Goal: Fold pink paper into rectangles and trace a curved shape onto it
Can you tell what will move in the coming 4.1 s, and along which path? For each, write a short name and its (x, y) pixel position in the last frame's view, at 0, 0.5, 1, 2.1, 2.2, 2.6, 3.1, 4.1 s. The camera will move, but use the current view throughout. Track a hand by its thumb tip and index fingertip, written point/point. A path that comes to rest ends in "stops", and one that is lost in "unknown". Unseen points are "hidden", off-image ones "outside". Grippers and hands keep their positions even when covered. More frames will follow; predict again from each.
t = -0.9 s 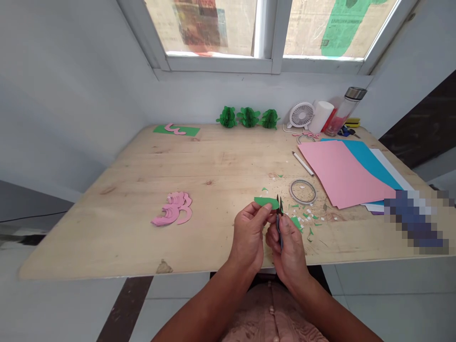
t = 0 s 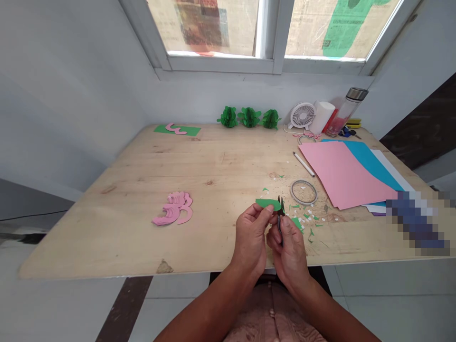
blue-handled thread snips: (281, 219) (279, 218) (278, 217) (277, 214) (277, 214) (276, 215) (275, 216) (283, 202)
small green paper cutout: (268, 203) (267, 203) (266, 204) (265, 202) (265, 202) (265, 202) (264, 203) (271, 212)
left hand: (277, 207)/(271, 214) (276, 207)/(270, 213) (274, 207)/(268, 212) (272, 206)/(268, 212) (271, 206)/(267, 213) (270, 206)/(264, 213) (269, 206)/(264, 212) (274, 217)/(269, 215)
right hand: (283, 218)/(275, 230) (282, 218)/(275, 229) (282, 218)/(273, 229) (281, 217)/(271, 227) (280, 217)/(271, 228) (279, 218)/(270, 229) (278, 219)/(270, 233) (272, 211)/(275, 213)

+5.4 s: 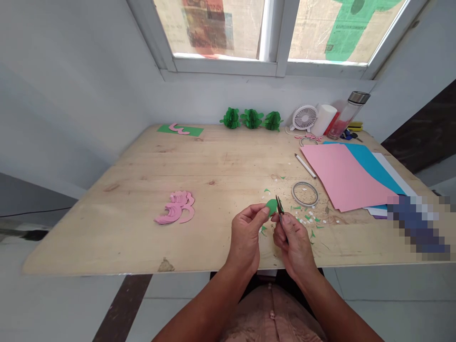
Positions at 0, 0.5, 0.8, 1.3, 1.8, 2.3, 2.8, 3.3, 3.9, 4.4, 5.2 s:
right hand: (284, 215)/(275, 224) (283, 216)/(275, 224) (283, 216)/(275, 225) (283, 214)/(275, 224) (283, 216)/(274, 226) (282, 217)/(279, 232) (280, 217)/(275, 228) (281, 217)/(277, 229) (282, 218)/(280, 234) (282, 218)/(282, 235) (282, 216)/(277, 230)

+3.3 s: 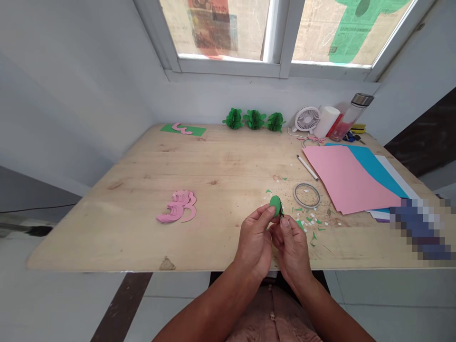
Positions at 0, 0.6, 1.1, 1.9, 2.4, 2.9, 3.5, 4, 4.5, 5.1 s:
small green paper cutout: (275, 204) (276, 204) (276, 204) (274, 205) (273, 208) (269, 206) (271, 208) (270, 209) (269, 208) (264, 203)
left hand: (280, 209)/(275, 210) (281, 209)/(275, 209) (280, 210)/(274, 209) (278, 209)/(274, 208) (276, 210)/(274, 213) (273, 210)/(266, 211) (275, 212)/(269, 212) (275, 212)/(269, 214) (273, 212)/(267, 213) (263, 204)/(262, 204)
right hand: (282, 218)/(278, 230) (284, 219)/(282, 235) (284, 219)/(283, 236) (284, 217)/(279, 231) (283, 217)/(272, 224) (281, 219)/(273, 229) (282, 219)/(272, 227) (281, 220)/(271, 227) (281, 220)/(272, 230) (278, 216)/(277, 223)

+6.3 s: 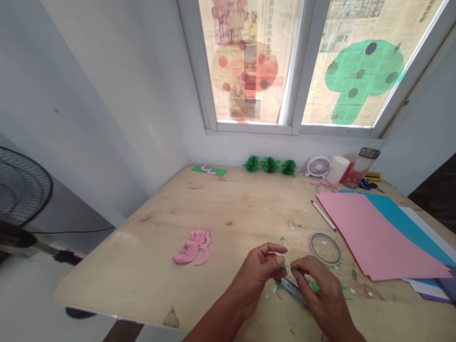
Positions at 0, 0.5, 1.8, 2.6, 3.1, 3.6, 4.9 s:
small green paper cutout: (287, 266) (286, 241) (285, 198) (306, 174) (298, 160) (293, 160) (293, 160)
left hand: (287, 259)/(287, 252) (290, 241)/(284, 245) (287, 198)/(285, 201) (295, 185)/(294, 185) (286, 172)/(282, 171) (285, 171)/(281, 169) (281, 163)/(282, 163)
right hand: (295, 273)/(292, 273) (287, 245)/(284, 255) (290, 201)/(284, 207) (310, 175)/(308, 180) (301, 162)/(299, 164) (297, 161)/(295, 162) (296, 160)/(294, 161)

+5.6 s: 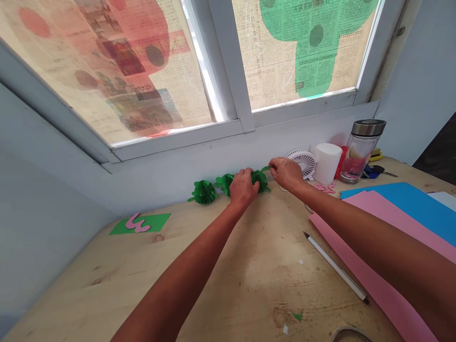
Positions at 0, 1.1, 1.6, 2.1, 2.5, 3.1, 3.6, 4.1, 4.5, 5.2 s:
right hand: (273, 169)/(269, 169) (271, 172)/(267, 172) (270, 176)/(266, 176) (266, 171)/(263, 172) (267, 172)/(263, 172) (269, 175)/(265, 175) stops

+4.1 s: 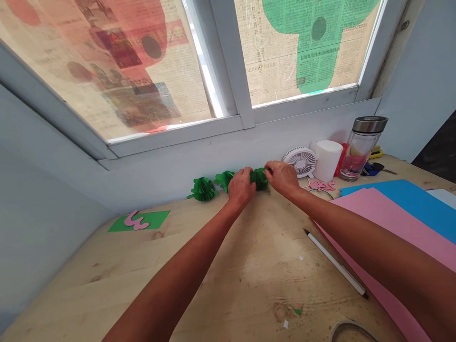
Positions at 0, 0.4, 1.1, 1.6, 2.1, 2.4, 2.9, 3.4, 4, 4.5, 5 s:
small green paper cutout: (261, 169) (262, 170) (264, 172) (265, 172) hidden hidden hidden (293, 267) outside outside outside
green honeycomb paper turtle: (259, 180) (259, 179) (260, 179) (261, 178) (260, 180) (258, 181) (258, 185) (270, 290) outside outside outside
left hand: (251, 184)/(253, 172) (251, 184)/(253, 172) (254, 183)/(253, 172) (258, 180)/(253, 173) (254, 178)/(255, 170) (258, 179)/(255, 173) (250, 181)/(255, 185) (245, 271)/(256, 280) outside outside outside
right hand: (267, 170)/(264, 170) (267, 171)/(265, 171) (268, 174)/(265, 174) (269, 174)/(267, 174) (267, 176)/(264, 176) (267, 177)/(264, 178) (269, 180)/(266, 181) (298, 276)/(292, 274) outside outside outside

